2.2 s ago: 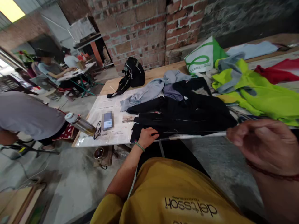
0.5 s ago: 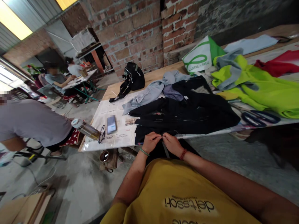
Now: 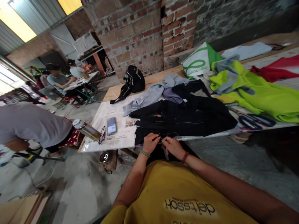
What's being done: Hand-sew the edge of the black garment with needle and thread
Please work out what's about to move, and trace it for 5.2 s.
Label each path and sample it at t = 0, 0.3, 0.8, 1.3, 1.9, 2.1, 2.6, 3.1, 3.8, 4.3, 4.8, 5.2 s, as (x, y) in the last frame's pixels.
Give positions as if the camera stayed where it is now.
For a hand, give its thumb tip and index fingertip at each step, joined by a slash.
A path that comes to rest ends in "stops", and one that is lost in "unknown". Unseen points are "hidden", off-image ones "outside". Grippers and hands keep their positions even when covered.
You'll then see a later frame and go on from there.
needle with white thread: (161, 141) (161, 138) (159, 133) (159, 132) (158, 131) (159, 131) (159, 125) (167, 113) (177, 113) (194, 113) (163, 128) (163, 133)
right hand: (162, 140)/(162, 144) (162, 137)/(162, 141) (165, 125)/(165, 129) (160, 132)/(160, 133) (159, 131)/(159, 130) (159, 133)/(160, 134) (159, 122)/(161, 123) (168, 110)/(167, 110) (178, 111)/(177, 112) (194, 110)/(194, 111) (167, 128)/(163, 129) (165, 133)/(162, 135)

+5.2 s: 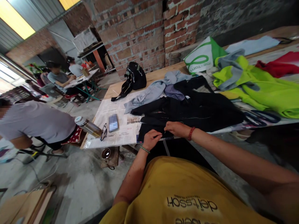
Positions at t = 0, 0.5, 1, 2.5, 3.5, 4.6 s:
needle with white thread: (164, 130) (164, 131) (163, 128) (161, 133) (161, 134) (167, 113)
right hand: (167, 130)/(164, 132) (167, 131)/(163, 134) (164, 130)/(161, 128) (162, 134)/(160, 134) (161, 134)/(162, 136) (170, 113)/(167, 112)

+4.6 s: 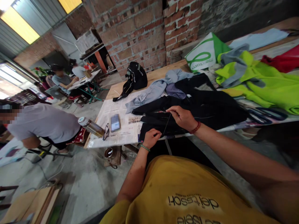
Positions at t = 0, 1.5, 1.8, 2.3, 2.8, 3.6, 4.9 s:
needle with white thread: (168, 113) (189, 110) (189, 109) (172, 131) (166, 135) (164, 135) (160, 124)
right hand: (170, 112)/(168, 111) (190, 108)/(190, 108) (190, 108)/(190, 108) (173, 133)/(172, 134) (169, 137)/(168, 140) (166, 135)/(165, 138) (161, 124)/(164, 127)

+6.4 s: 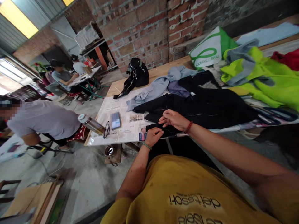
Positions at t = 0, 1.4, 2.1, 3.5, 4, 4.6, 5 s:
needle with white thread: (163, 115) (174, 118) (164, 122) (162, 128) stops
right hand: (163, 115)/(164, 115) (176, 120)/(173, 119) (169, 122)/(164, 123) (165, 128)/(162, 131) (160, 127)/(162, 129) (162, 126)/(163, 130) (162, 128)/(163, 133)

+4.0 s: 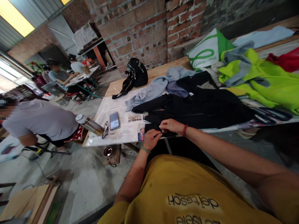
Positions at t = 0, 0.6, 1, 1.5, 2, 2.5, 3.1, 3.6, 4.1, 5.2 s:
needle with white thread: (160, 128) (161, 127) (161, 128) (172, 126) (161, 131) (162, 131) (160, 131) stops
right hand: (159, 127)/(161, 129) (162, 126)/(162, 130) (161, 128)/(163, 133) (171, 126)/(170, 130) (165, 134)/(161, 132) (163, 133)/(161, 134) (162, 131)/(159, 132) (163, 130)/(161, 132) (161, 130)/(160, 132) (160, 129)/(159, 129)

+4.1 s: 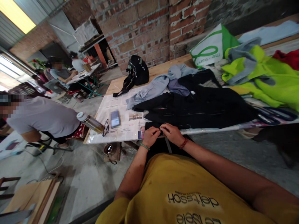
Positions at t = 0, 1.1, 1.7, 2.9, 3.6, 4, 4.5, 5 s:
needle with white thread: (160, 128) (160, 127) (158, 120) (168, 119) (178, 111) (168, 127) (164, 128) (164, 128)
left hand: (160, 131)/(161, 132) (160, 131)/(161, 133) (159, 132)/(161, 134) (160, 130)/(161, 131) (157, 128)/(160, 125) (160, 127)/(160, 126) stops
right hand: (161, 129)/(160, 130) (160, 127)/(159, 128) (159, 121)/(159, 122) (169, 121)/(167, 120) (179, 110)/(177, 111) (171, 129)/(168, 130) (166, 130)/(164, 132) (165, 129)/(165, 131)

